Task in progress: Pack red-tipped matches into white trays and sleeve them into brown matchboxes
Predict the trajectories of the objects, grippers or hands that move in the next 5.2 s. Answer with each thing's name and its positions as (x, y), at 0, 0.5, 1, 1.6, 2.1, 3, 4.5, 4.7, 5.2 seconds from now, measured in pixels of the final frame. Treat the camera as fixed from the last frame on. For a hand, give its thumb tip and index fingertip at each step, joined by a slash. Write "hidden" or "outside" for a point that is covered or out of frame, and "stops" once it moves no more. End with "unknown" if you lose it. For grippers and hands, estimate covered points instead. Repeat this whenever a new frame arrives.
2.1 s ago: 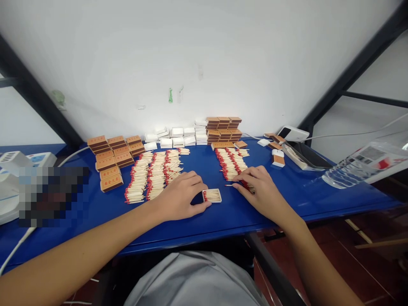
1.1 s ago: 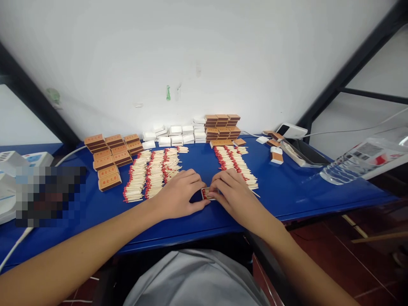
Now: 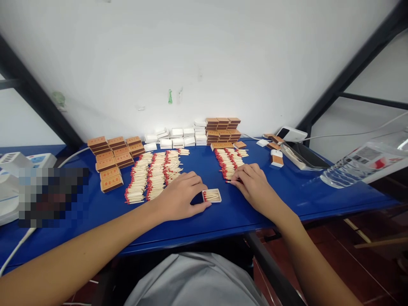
red-tipped match: (231, 182) (215, 193) hidden hidden hidden hidden hidden hidden hidden
right hand: (233, 180)/(233, 183) (222, 186)/(220, 188) (235, 179)/(233, 181) (233, 181)/(234, 182) (233, 181)/(233, 181) (233, 180)/(231, 181) (236, 180)/(232, 180) (235, 180)/(231, 180) (233, 181)/(233, 183)

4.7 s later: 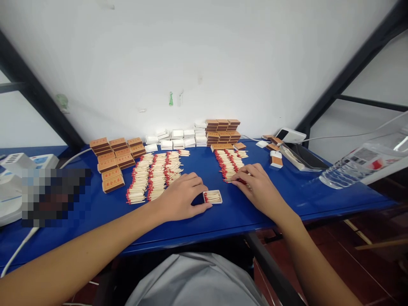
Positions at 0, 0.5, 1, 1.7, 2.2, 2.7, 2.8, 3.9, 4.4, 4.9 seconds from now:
red-tipped match: (231, 182) (231, 182) (229, 182) (213, 194) hidden hidden hidden hidden hidden hidden
red-tipped match: hidden hidden hidden hidden hidden (229, 182) (228, 182) (224, 188) (224, 191) (221, 191)
right hand: (235, 180)/(231, 181) (232, 181)/(233, 184) (229, 181)/(230, 181) (219, 190)/(218, 192) (232, 179)/(229, 179) (232, 181)/(230, 182) (232, 181)/(230, 183) (228, 183)/(227, 186) (230, 190)/(229, 188) (227, 191)/(231, 193)

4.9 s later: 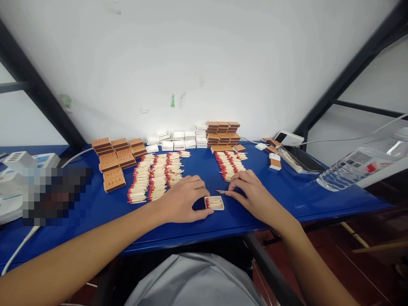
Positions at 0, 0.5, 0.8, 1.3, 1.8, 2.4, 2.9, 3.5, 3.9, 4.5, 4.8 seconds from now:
red-tipped match: (222, 192) (216, 193) (215, 194) (212, 196) hidden hidden hidden hidden hidden hidden hidden
red-tipped match: hidden hidden hidden hidden hidden hidden hidden (230, 181) (230, 182) (214, 195) hidden
right hand: (227, 192)/(231, 194) (224, 189)/(225, 191) (221, 190)/(222, 193) (215, 192)/(217, 195) (220, 193)/(220, 196) (236, 181)/(233, 182) (234, 181)/(232, 183) (233, 180)/(231, 182) (232, 180)/(232, 182) (219, 189)/(217, 192) (237, 182)/(235, 183)

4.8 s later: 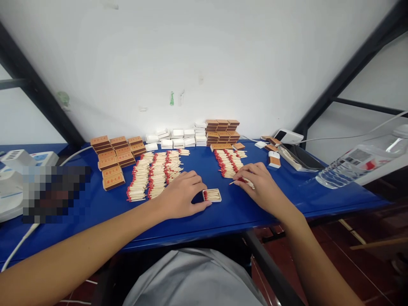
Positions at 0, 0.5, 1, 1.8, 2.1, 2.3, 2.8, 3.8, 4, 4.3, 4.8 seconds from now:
red-tipped match: hidden hidden (229, 179) (212, 191) (211, 193) hidden hidden hidden hidden hidden hidden
red-tipped match: hidden hidden hidden hidden hidden hidden (228, 179) (213, 189) (211, 192) hidden hidden
right hand: (236, 180)/(234, 181) (233, 176)/(231, 178) (231, 177)/(231, 180) (218, 190)/(215, 192) (218, 188)/(215, 192) (232, 177)/(228, 180) (233, 178)/(231, 179) (218, 190)/(218, 192) (216, 193)/(216, 195) (216, 192)/(215, 193) (215, 194)/(210, 196)

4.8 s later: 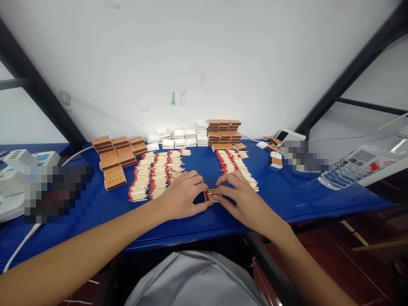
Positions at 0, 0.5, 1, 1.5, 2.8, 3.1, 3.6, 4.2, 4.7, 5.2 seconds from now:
white tray filled with matches: (212, 196) (212, 193) (206, 182) (190, 162) (183, 156) (183, 157) (183, 156) (185, 156) (187, 157) hidden
brown matchbox sleeve: (214, 133) (214, 133) (214, 134) (214, 135) (204, 164) (201, 161) (200, 157) (198, 155) (197, 156) (187, 162)
left hand: (213, 203)/(208, 195) (211, 199)/(206, 192) (204, 188)/(201, 181) (189, 167)/(185, 162) (182, 161)/(177, 156) (183, 163)/(177, 158) (184, 163)/(177, 159) (187, 162)/(181, 158) (189, 164)/(182, 157) (193, 172)/(186, 151)
right hand: (218, 196)/(213, 198) (228, 144)/(229, 149) (218, 139)/(217, 135) (220, 137)/(217, 139) (206, 169)/(204, 159) (203, 167)/(198, 154) (200, 163)/(199, 155) (199, 161)/(197, 152) (197, 162)/(196, 154) (189, 154)/(177, 152)

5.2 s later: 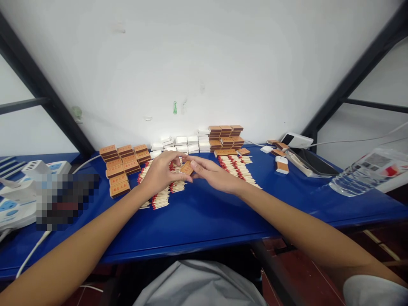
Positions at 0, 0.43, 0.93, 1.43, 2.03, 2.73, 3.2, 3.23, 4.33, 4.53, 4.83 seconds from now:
brown matchbox sleeve: (187, 169) (187, 170) (179, 156) (139, 144) stops
empty white tray: (203, 131) (203, 131) (203, 131) (203, 131) (203, 131) (196, 134) (199, 140) (202, 144) (200, 191) stops
left hand: (194, 178)/(187, 158) (194, 183)/(189, 155) (178, 163)/(176, 153) (141, 143)/(137, 141) (139, 147)/(134, 140) (173, 159)/(168, 164) (177, 162)/(173, 164) (178, 163)/(174, 164) (200, 198)/(195, 195) stops
right hand: (190, 161)/(178, 159) (189, 164)/(178, 155) (195, 156)/(195, 140) (198, 159)/(197, 142) (200, 159)/(197, 152) (192, 142)/(192, 141) (198, 146)/(198, 148) (199, 148)/(200, 151) (238, 184)/(236, 185) stops

